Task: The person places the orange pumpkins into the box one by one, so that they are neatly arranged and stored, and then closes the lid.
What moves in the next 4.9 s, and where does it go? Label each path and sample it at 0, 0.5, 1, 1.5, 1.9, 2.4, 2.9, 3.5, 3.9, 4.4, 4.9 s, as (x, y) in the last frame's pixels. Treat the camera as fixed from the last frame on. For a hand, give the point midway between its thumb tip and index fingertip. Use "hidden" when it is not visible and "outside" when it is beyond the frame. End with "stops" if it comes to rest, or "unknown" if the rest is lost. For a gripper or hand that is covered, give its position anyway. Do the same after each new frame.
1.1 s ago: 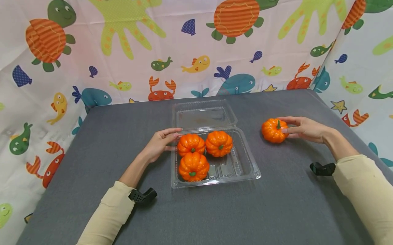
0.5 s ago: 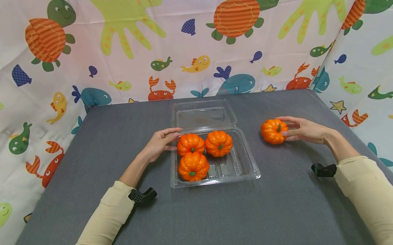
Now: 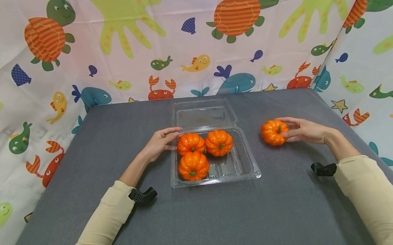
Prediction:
small orange pumpkin: (274, 133) (278, 126) (280, 118) (274, 117) (266, 121) (252, 132) (237, 147) (229, 159) (226, 163) stops
right hand: (279, 127) (282, 123) (283, 116) (277, 116) (270, 120) (256, 130) (242, 145) (232, 156) (229, 161) (227, 162) (228, 158)

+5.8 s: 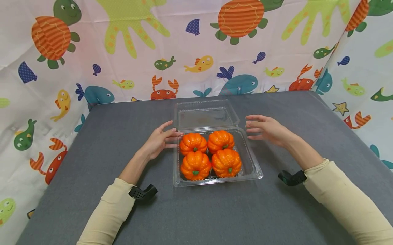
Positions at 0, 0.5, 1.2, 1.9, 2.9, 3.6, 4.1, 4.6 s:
small orange pumpkin: (227, 163) (227, 163) (227, 163) (227, 163) (226, 161) (222, 142) (221, 136) (221, 136)
clear plastic clamshell box: (216, 154) (216, 154) (215, 153) (216, 154) (215, 152) (213, 134) (213, 128) (212, 128)
left hand: (176, 125) (179, 129) (179, 131) (178, 132) (179, 130) (179, 132) (180, 141) (180, 142)
right hand: (247, 120) (241, 125) (243, 127) (246, 128) (251, 145) (246, 130) (244, 122) (245, 129)

